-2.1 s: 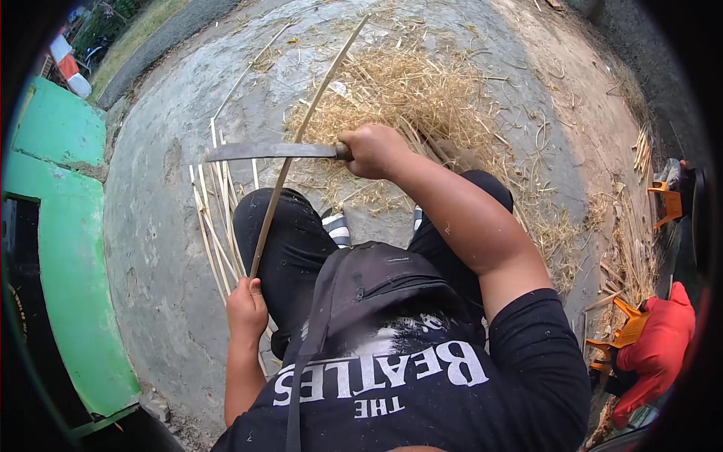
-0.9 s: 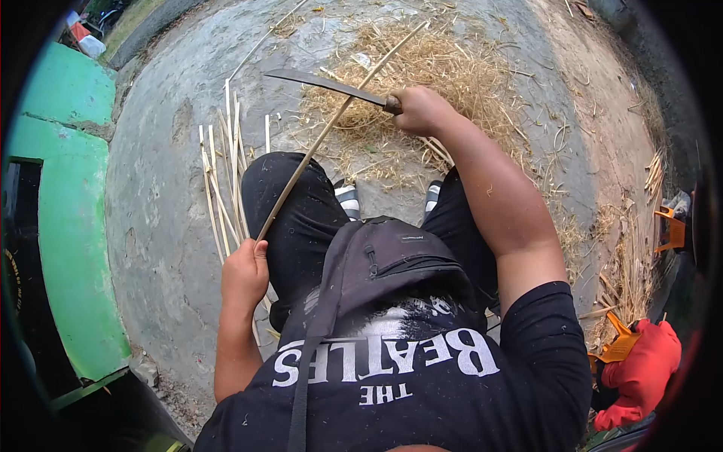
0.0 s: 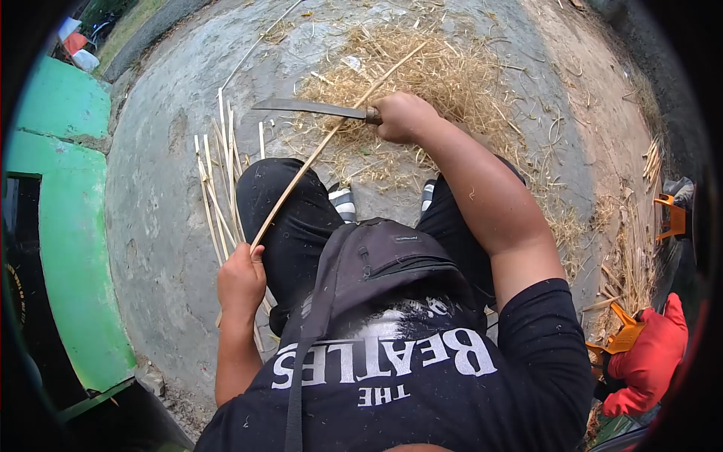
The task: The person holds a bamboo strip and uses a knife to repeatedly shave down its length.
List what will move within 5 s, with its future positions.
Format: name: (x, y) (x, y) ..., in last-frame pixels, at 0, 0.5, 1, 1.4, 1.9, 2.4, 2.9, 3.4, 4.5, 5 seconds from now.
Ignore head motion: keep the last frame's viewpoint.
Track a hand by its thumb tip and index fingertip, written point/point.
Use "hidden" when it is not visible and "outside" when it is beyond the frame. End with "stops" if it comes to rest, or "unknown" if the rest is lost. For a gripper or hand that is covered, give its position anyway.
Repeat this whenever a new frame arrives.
long knife with wooden handle: (321, 108) (296, 115) (297, 119) (290, 128) (290, 147) (313, 88) (326, 70) (333, 41) (307, 56) (293, 74)
long bamboo strip: (311, 160) (304, 149) (302, 148) (293, 149) (295, 158) (302, 147) (303, 149) (273, 156) (305, 167) (308, 169)
left hand: (258, 244)/(249, 259) (261, 242)/(256, 255) (261, 239)/(257, 253) (257, 245)/(260, 262) (263, 249)/(271, 266) (268, 248)/(268, 261) (264, 249)/(267, 263) (239, 289)/(254, 310) (244, 309)/(241, 313) (250, 304)/(232, 295)
right hand: (386, 127)/(379, 120) (374, 130)/(369, 122) (372, 129)/(369, 122) (367, 132)/(363, 123) (363, 149)/(355, 142) (379, 117)/(375, 110) (380, 108)/(380, 101) (387, 90)/(395, 84) (368, 107)/(358, 89) (362, 111)/(359, 98)

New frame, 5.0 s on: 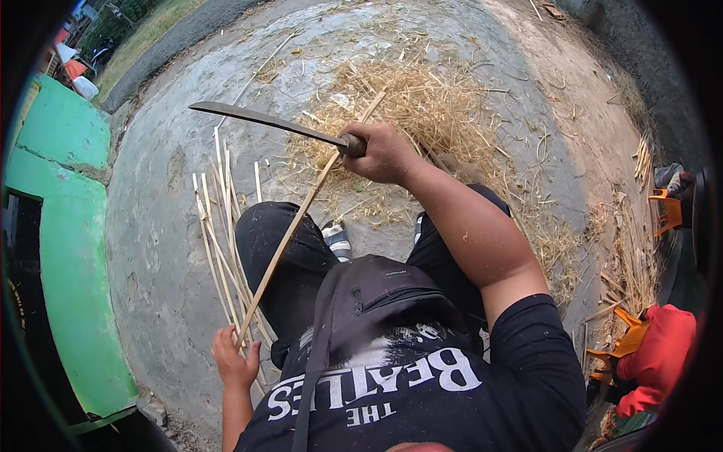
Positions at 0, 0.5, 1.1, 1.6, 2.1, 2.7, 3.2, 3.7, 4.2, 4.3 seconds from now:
long knife with wooden handle: (282, 123) (285, 161) (322, 105) (333, 96) (341, 85) (300, 142) (295, 178) (292, 163) (285, 170) (294, 149)
long bamboo strip: (300, 212) (301, 205) (297, 210) (297, 208) (293, 204) (293, 199) (287, 224) (281, 230) stops
left hand: (251, 339)/(234, 331) (262, 313)/(259, 316) (261, 311)/(257, 317) (257, 311)/(255, 321) (254, 311)/(255, 323) (252, 302)/(254, 308) (262, 299)/(254, 312) stops
right hand: (347, 155)/(344, 143) (354, 157)/(358, 141) (376, 128)/(382, 127) (386, 126)/(392, 124) (386, 130)/(389, 122) (364, 158)/(367, 149) (362, 174)/(359, 163) (357, 165)/(354, 160) stops

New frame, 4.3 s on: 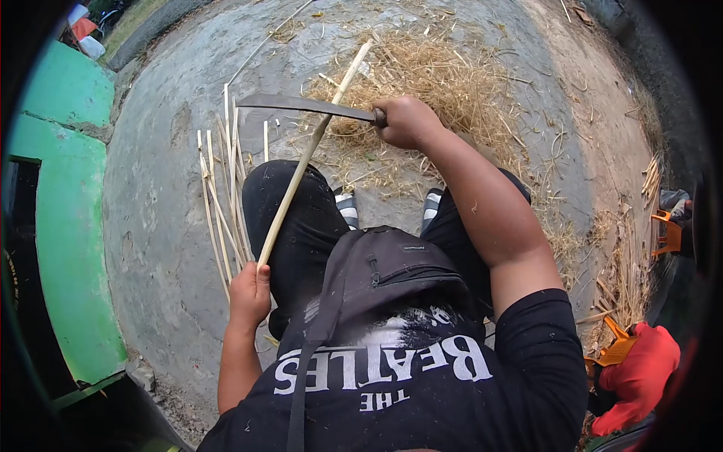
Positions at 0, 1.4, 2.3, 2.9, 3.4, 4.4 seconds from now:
long knife with wooden handle: (315, 106) (302, 122) (302, 147) (310, 133) (302, 131) (332, 84)
long bamboo strip: (289, 193) (288, 188) (298, 185) stops
right hand: (380, 128)/(379, 125) (379, 135)/(378, 127) (382, 148)/(378, 142) (388, 146)/(384, 140) (378, 145)/(376, 139) (394, 124)/(392, 118)

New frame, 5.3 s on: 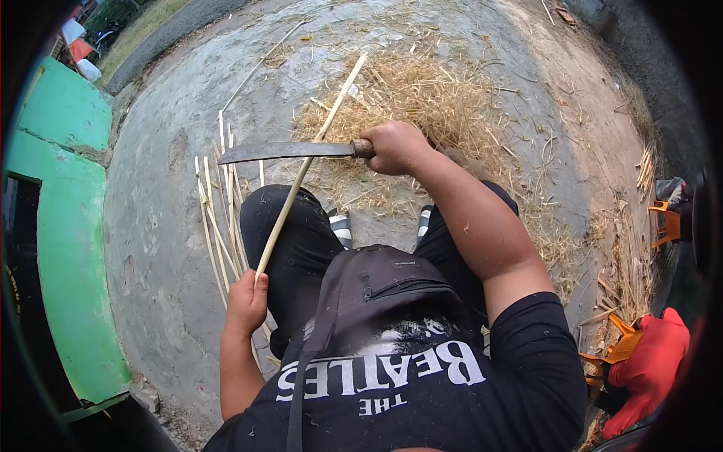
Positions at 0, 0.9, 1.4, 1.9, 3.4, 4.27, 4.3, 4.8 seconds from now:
long knife with wooden handle: (298, 149) (297, 137) (294, 147) (304, 128) (298, 151) (327, 100) (327, 101) (344, 90)
right hand: (374, 160)/(372, 152) (372, 158)/(369, 149) (374, 159)/(371, 150) (376, 153)/(372, 144) (374, 151)/(373, 143) (389, 129)/(389, 125) (390, 128)/(391, 124) (406, 123)/(402, 118)

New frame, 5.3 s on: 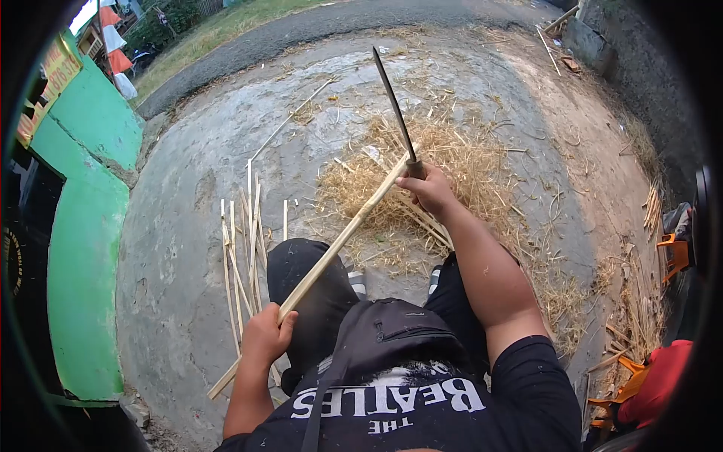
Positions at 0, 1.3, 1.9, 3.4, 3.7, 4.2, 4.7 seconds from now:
long knife with wooden handle: (399, 116) (421, 121) (418, 122) (361, 126) (338, 214) (374, 135) (388, 135)
long bamboo strip: (319, 269) (316, 272) (314, 278) (324, 253) (323, 253) (325, 256) (316, 271)
right hand: (397, 182)/(402, 180) (407, 176)/(404, 170) (406, 176)/(404, 169) (389, 190)/(390, 175) (403, 209)/(403, 204) (389, 198)/(393, 191) (384, 195)/(381, 180)

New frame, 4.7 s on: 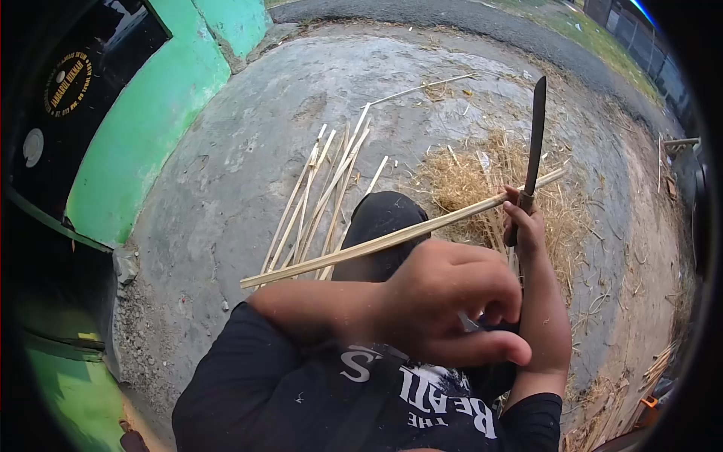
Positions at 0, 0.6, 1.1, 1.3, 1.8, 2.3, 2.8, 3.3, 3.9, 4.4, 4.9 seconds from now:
long knife with wooden handle: (534, 156) (530, 160) (527, 162) (525, 157) (453, 193) (472, 181) (495, 174) (493, 174) (509, 166) (562, 169) (503, 177)
long bamboo strip: (407, 234) (406, 236) (409, 235) (441, 224) (424, 218) (416, 223) (419, 225) (425, 221) (426, 219) (430, 222) (436, 212)
right hand: (506, 203)/(506, 189) (506, 206)/(506, 194) (505, 209)/(504, 196) (506, 214)/(505, 200) (502, 230)/(507, 209) (509, 234)/(507, 227) (518, 227)/(518, 218) (521, 229)/(519, 220) (534, 225)/(532, 216) (557, 223)/(557, 217) (536, 227)/(536, 222)

